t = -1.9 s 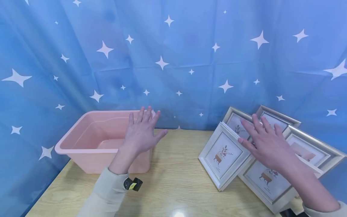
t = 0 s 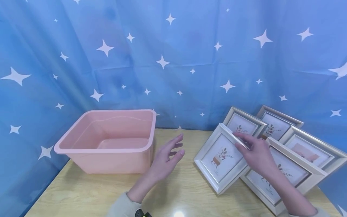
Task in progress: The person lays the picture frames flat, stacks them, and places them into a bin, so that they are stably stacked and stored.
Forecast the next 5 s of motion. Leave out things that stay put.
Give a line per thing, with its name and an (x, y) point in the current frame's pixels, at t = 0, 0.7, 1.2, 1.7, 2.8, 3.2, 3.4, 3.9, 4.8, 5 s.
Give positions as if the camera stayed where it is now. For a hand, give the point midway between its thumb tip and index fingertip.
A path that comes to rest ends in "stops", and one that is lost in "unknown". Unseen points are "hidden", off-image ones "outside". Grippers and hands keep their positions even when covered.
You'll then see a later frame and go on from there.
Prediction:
white picture frame with deer print: (221, 159) (209, 174) (205, 176) (203, 175) (205, 173) (208, 173) (207, 175) (199, 179) (198, 188) (198, 187)
left hand: (188, 142) (197, 143) (201, 141) (200, 144) (197, 154) (190, 161) (188, 162) (185, 159) (189, 164) (189, 164)
right hand: (239, 138) (228, 149) (225, 150) (225, 148) (231, 150) (236, 152) (235, 157) (230, 174) (230, 193) (230, 194)

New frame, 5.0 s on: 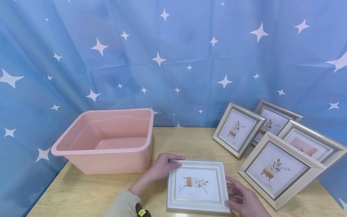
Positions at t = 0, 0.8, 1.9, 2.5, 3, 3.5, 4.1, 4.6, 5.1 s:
beige picture frame with deer print: (277, 169) (277, 169) (277, 169) (277, 169) (277, 169) (277, 169) (276, 171) (267, 164) (238, 166)
left hand: (188, 162) (188, 163) (188, 165) (187, 165) (187, 165) (187, 165) (188, 165) (191, 157) (202, 146)
right hand: (229, 190) (229, 191) (232, 187) (272, 158) (308, 137) (299, 143) (291, 151) (291, 146) (269, 148)

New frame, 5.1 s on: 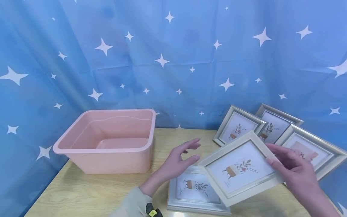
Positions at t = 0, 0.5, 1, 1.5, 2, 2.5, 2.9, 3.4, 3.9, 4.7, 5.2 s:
beige picture frame with deer print: (240, 168) (214, 177) (213, 176) (218, 174) (214, 171) (203, 173) (199, 178) (198, 183) stops
left hand: (204, 148) (216, 147) (214, 148) (212, 152) (198, 155) (190, 152) (188, 155) (188, 160) (188, 162) stops
right hand: (271, 151) (242, 157) (241, 156) (248, 156) (244, 158) (235, 167) (229, 179) (227, 187) (227, 185) stops

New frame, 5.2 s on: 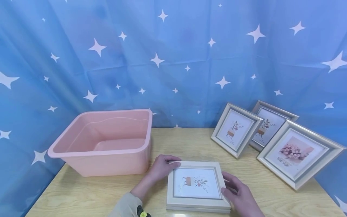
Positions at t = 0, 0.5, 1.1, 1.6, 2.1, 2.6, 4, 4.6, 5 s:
beige picture frame with deer print: (196, 184) (199, 204) stops
champagne silver picture frame with deer print: (234, 130) (234, 130) (234, 130) (234, 129) (235, 129) (238, 125) (209, 179) (209, 177) (209, 174)
left hand: (185, 163) (185, 163) (185, 163) (185, 162) (185, 162) (183, 157) (204, 150) (203, 152) (200, 153)
right hand: (226, 181) (234, 150) (266, 100) (251, 108) (249, 111) (259, 109) (238, 156) stops

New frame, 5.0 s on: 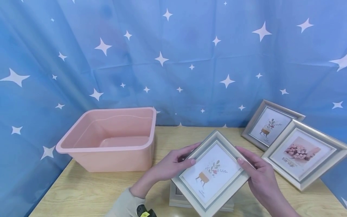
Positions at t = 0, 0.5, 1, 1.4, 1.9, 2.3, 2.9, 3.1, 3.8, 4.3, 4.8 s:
champagne silver picture frame with deer print: (211, 173) (214, 165) (212, 163) (205, 166) (200, 172) (200, 176) stops
left hand: (202, 152) (196, 150) (192, 149) (188, 147) (186, 150) (187, 154) stops
right hand: (241, 153) (246, 151) (245, 152) (239, 165) (233, 178) (233, 184) (232, 183) (233, 181) (303, 142) (330, 117) unknown

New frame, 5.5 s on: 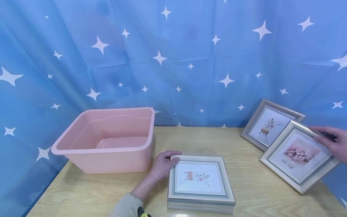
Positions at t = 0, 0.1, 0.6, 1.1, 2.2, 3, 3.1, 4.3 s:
silver picture frame with pink flower print: (298, 156) (299, 157) (299, 159) (284, 155) (214, 160) (213, 161) (212, 158) (203, 160)
left hand: (185, 156) (185, 156) (185, 156) (185, 146) (207, 139) (206, 142) (204, 141) (186, 138)
right hand: (316, 130) (317, 130) (324, 131) (316, 129) (242, 136) (240, 137) (240, 136) (235, 153)

